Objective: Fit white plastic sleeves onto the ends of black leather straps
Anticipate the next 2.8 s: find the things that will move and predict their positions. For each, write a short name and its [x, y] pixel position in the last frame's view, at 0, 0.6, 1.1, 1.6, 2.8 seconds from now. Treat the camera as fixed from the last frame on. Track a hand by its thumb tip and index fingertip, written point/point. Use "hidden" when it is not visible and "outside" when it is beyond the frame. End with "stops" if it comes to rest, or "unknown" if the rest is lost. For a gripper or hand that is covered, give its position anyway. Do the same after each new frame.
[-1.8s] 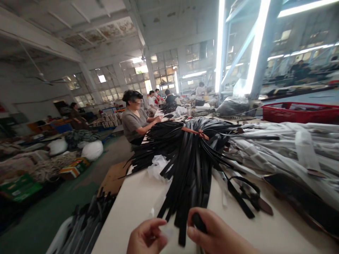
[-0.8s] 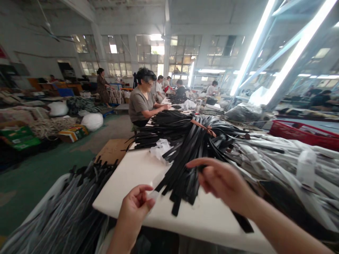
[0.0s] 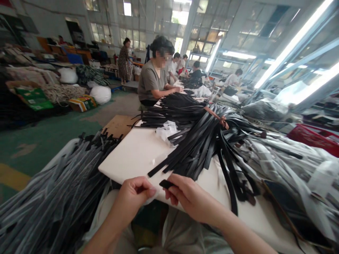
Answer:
black leather strap: [233, 198] [238, 201] [233, 199] [209, 188] [162, 204]
translucent white plastic sleeve: [151, 195] [155, 201] [118, 203] [94, 202] hidden
left hand: [157, 189]/[152, 196] [159, 199]/[164, 204] [148, 203]/[153, 214] [157, 213]/[149, 211] [154, 209]/[153, 194]
right hand: [171, 190]/[167, 197] [173, 200]/[172, 206] [173, 210]/[180, 216] [165, 217]/[174, 222] [168, 207]/[173, 214]

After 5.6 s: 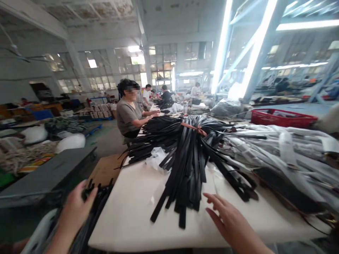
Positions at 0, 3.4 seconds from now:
left hand: [112, 179]/[107, 173] [161, 253]/outside
right hand: [208, 209]/[202, 197] [191, 195]/[188, 193]

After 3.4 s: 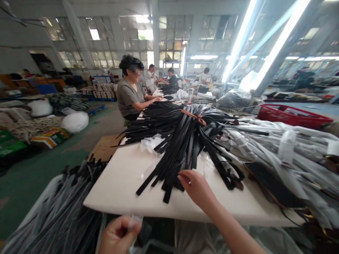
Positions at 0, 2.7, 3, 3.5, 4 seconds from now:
black leather strap: [188, 173] [182, 193] [193, 187] [185, 192] [147, 230]
translucent white plastic sleeve: [136, 231] outside outside outside [92, 244]
left hand: [142, 220]/[134, 230] outside outside unknown
right hand: [178, 178]/[175, 176] [153, 237]/[160, 239] [162, 225]/[158, 233] [161, 239]/[156, 229] [162, 221]/[165, 228]

